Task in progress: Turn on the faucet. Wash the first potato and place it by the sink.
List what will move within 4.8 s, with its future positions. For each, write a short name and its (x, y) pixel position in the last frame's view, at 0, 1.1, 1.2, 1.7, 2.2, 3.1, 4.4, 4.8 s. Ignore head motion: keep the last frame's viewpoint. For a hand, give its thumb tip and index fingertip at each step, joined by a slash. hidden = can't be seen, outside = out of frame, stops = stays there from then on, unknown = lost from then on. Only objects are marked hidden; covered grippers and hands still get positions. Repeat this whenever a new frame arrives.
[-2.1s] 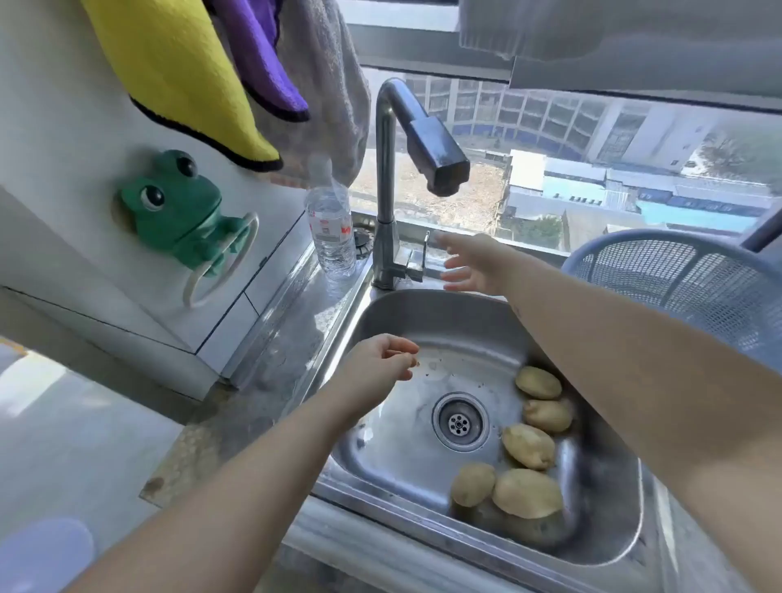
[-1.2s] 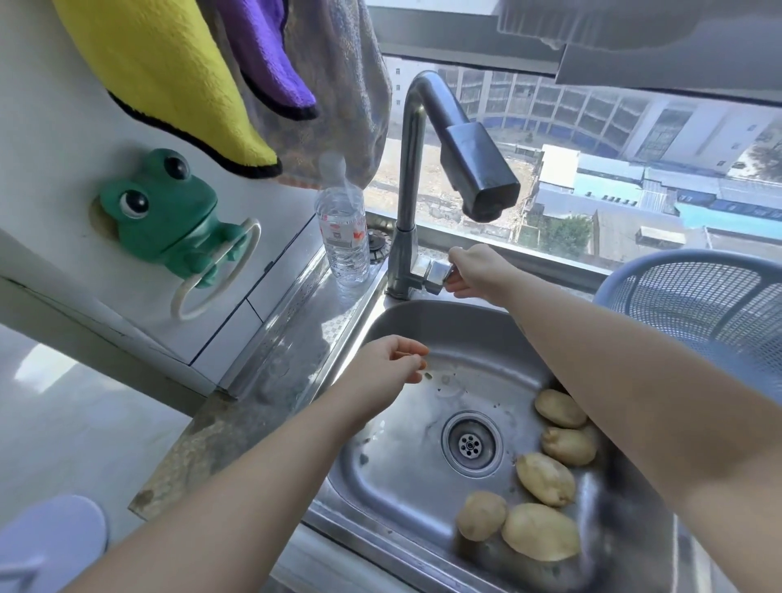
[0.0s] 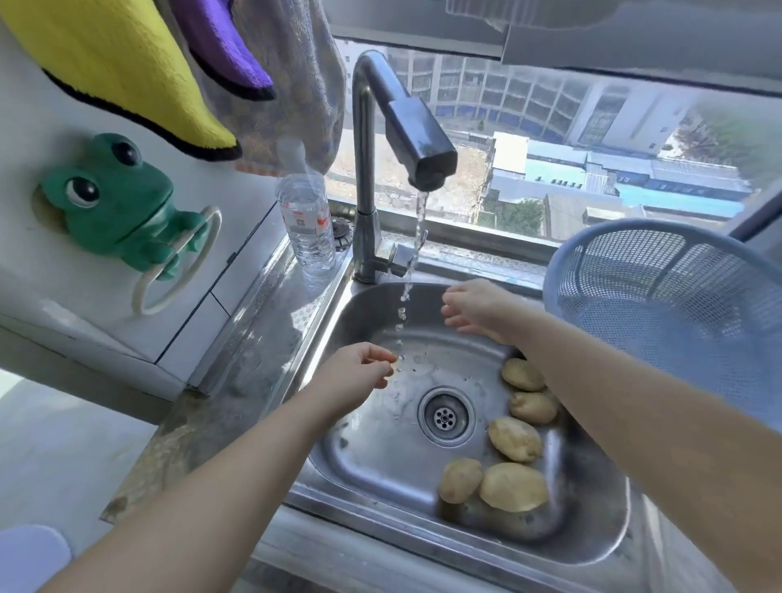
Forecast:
small yellow-brown potato: (461, 481) (432, 458) (424, 416) (409, 313) (406, 297) (409, 316) (395, 318) (409, 322)
left hand: (388, 364)/(399, 361) (386, 390)/(395, 386) (382, 382)/(392, 377) (404, 307)/(406, 291) (417, 307)/(420, 279) (414, 308)/(426, 303) (372, 283)/(390, 297) (393, 299)/(412, 302)
right hand: (447, 299)/(443, 302) (435, 463)/(436, 446) (418, 428)/(429, 408) (402, 300)/(418, 313) (405, 270)/(407, 306) (423, 272)/(409, 304) (390, 312)/(401, 286) (414, 278)/(403, 298)

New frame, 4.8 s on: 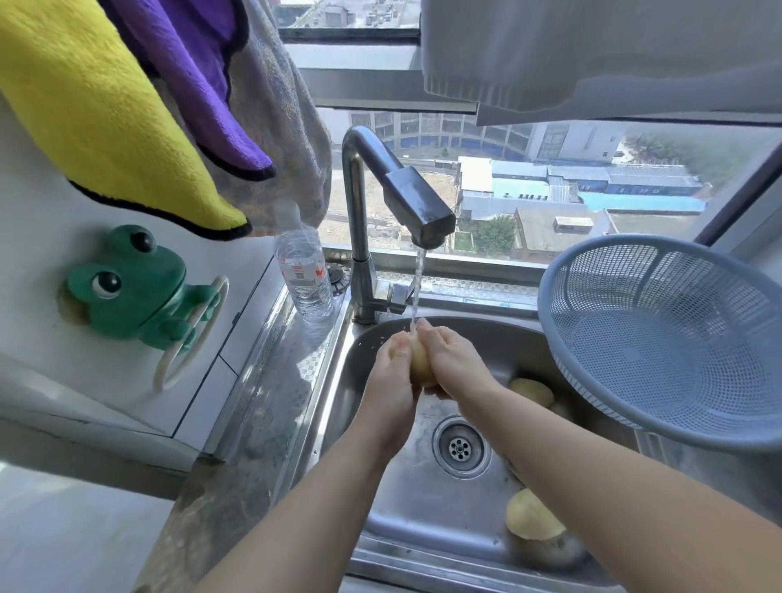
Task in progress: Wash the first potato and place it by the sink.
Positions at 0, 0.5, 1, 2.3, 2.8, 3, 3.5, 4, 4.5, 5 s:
small yellow-brown potato: (419, 361) (406, 357) (399, 362) (395, 347) (394, 351) (408, 348) (408, 340) (412, 353) (408, 352) (418, 354)
left hand: (400, 340)/(417, 340) (389, 320)/(402, 337) (377, 327)/(399, 339) (372, 318)/(403, 335) (374, 322)/(407, 340) (385, 322)/(417, 333) (434, 324)/(409, 315) (382, 322)/(404, 328) (393, 316)/(397, 319) (402, 326)/(412, 326)
right hand: (418, 317)/(409, 338) (401, 352)/(397, 315) (401, 326)/(376, 330) (384, 344)/(388, 320) (391, 345)/(392, 321) (398, 323)/(396, 326) (425, 323)/(398, 339) (404, 333)/(390, 334) (395, 325)/(377, 337) (408, 318)/(397, 326)

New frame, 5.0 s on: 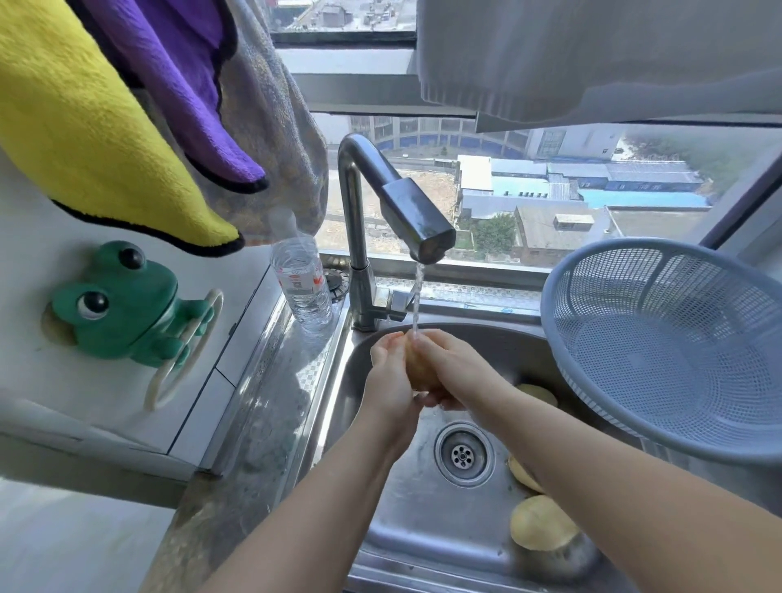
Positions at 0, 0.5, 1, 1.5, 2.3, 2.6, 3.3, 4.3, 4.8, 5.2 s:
small yellow-brown potato: (419, 366) (409, 364) (409, 369) (400, 353) (404, 359) (408, 354) (413, 354) (413, 366) (412, 359) (407, 364)
left hand: (402, 337)/(412, 336) (395, 325)/(404, 330) (397, 349)/(403, 337) (423, 328)/(402, 331) (393, 340)/(393, 335) (398, 338)/(406, 329) (383, 337)/(409, 334) (384, 355)/(414, 355) (402, 358)/(430, 357) (397, 363)/(421, 373)
right hand: (408, 329)/(397, 337) (400, 352)/(381, 326) (402, 329)/(393, 355) (414, 329)/(394, 317) (415, 332)/(396, 327) (402, 315)/(398, 327) (391, 370)/(406, 311) (417, 314)/(395, 337) (391, 330)/(396, 331) (397, 337)/(389, 329)

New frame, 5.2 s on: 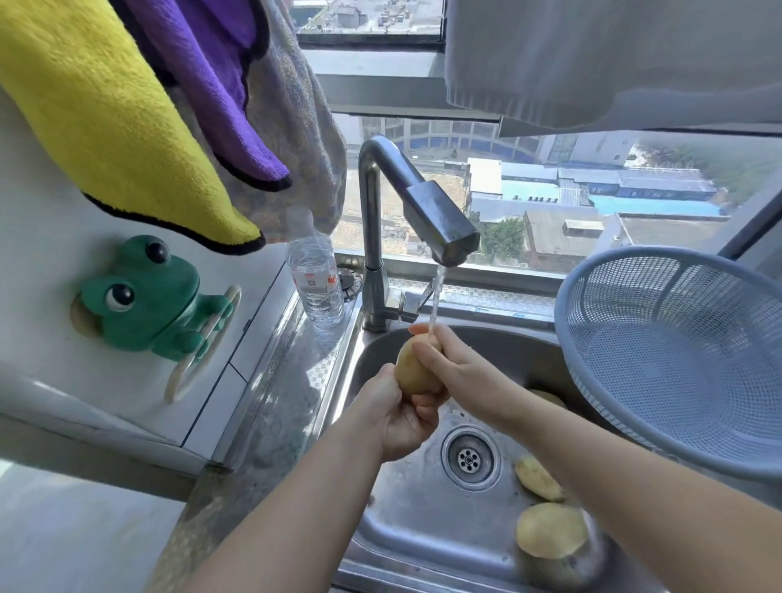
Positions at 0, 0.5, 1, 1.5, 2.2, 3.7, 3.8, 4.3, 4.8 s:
left hand: (409, 364)/(434, 375) (402, 372)/(435, 382) (414, 367)/(442, 385) (421, 359)/(449, 382) (412, 353)/(438, 375) (401, 352)/(435, 373) (414, 349)/(442, 372) (414, 332)/(430, 331) (428, 336)/(432, 329)
right hand: (412, 338)/(403, 330) (424, 326)/(398, 333) (423, 322)/(407, 334) (417, 344)/(410, 334) (422, 328)/(406, 334) (424, 311)/(398, 329) (410, 330)/(396, 322) (425, 321)/(409, 327) (416, 323)/(409, 329)

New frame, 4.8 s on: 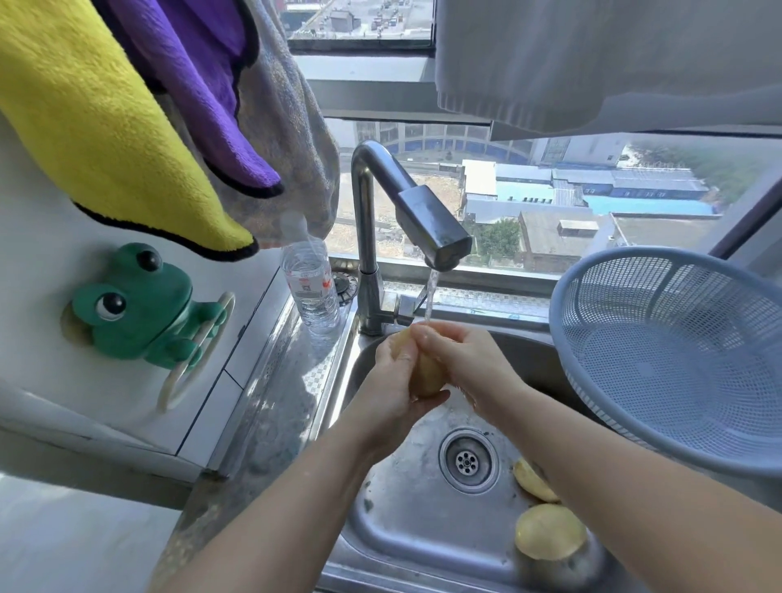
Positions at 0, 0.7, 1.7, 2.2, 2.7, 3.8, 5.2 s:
small yellow-brown potato: (422, 363) (424, 369) (436, 370) (425, 363) (434, 361) (430, 357) (443, 345)
left hand: (423, 339)/(428, 332) (403, 320)/(436, 343) (427, 321)/(455, 347) (436, 339)/(460, 364) (427, 328)/(445, 339) (419, 328)/(441, 363) (425, 316)/(452, 346)
right hand: (411, 327)/(404, 333) (424, 354)/(416, 326) (425, 308)/(408, 329) (405, 375)/(415, 317) (440, 314)/(413, 326) (403, 351)/(422, 320) (422, 349)/(433, 322)

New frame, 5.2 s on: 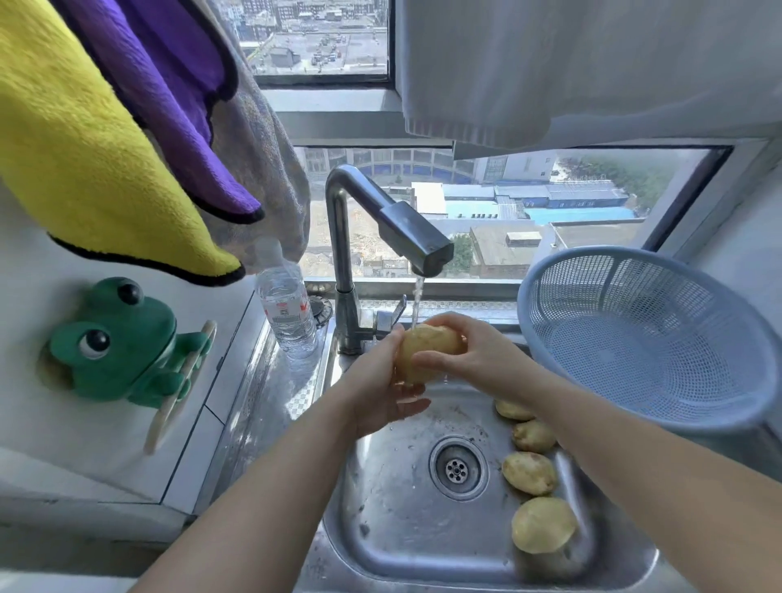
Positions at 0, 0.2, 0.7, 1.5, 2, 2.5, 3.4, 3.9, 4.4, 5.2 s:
small yellow-brown potato: (429, 351) (428, 357) (420, 352) (413, 357) (413, 357) (412, 353) (415, 347) (414, 354) (424, 371) (442, 360)
left hand: (408, 325)/(437, 352) (414, 326)/(436, 334) (407, 324)/(423, 322) (386, 323)/(412, 328) (380, 324)/(408, 328) (424, 325)/(416, 320) (452, 337)/(416, 313) (390, 320)/(407, 322) (402, 352)/(418, 325) (415, 350)/(429, 327)
right hand: (411, 356)/(417, 330) (406, 349)/(415, 329) (411, 316)/(413, 326) (400, 332)/(395, 330) (391, 347)/(381, 334) (420, 331)/(396, 337) (438, 326)/(411, 367) (417, 341)/(411, 346) (422, 360)/(403, 373) (420, 376)/(424, 353)

